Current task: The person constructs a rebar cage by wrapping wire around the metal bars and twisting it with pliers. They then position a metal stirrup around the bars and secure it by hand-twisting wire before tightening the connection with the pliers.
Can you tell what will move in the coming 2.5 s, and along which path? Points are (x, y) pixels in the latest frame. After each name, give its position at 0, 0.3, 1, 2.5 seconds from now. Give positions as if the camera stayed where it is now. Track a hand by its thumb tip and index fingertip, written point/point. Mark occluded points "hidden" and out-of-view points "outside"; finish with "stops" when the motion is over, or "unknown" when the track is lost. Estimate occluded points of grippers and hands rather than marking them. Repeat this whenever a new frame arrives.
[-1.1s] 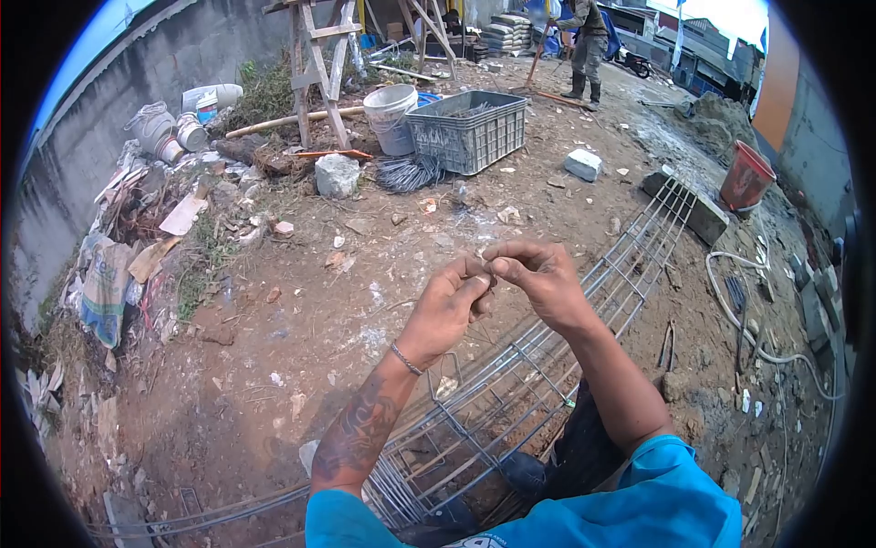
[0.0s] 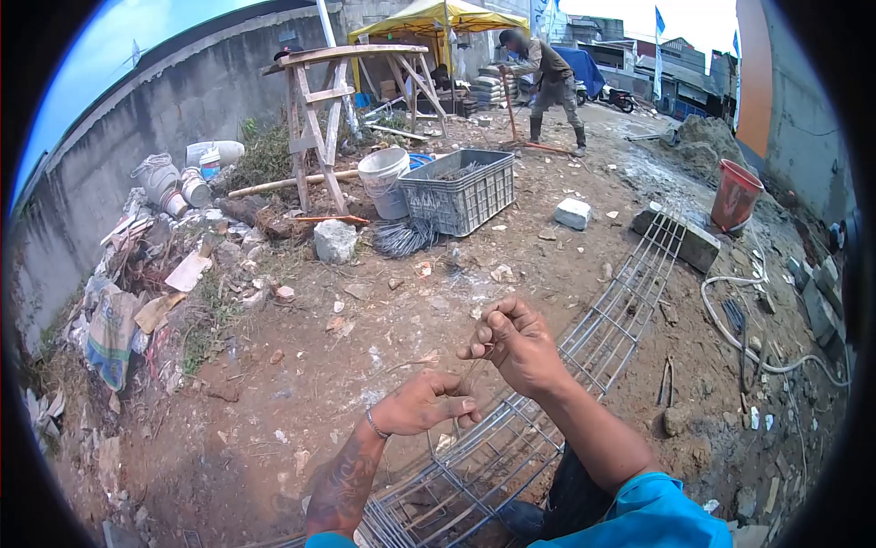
thin metal tie wire: (469, 369) (489, 355) (523, 342) (501, 324)
left hand: (476, 401)/(474, 410) (493, 385)/(486, 391) (510, 403)/(497, 379) (473, 345)/(482, 351)
right hand: (495, 314)/(493, 314) (512, 294)/(510, 301) (548, 271)/(540, 273) (539, 269)/(533, 272)

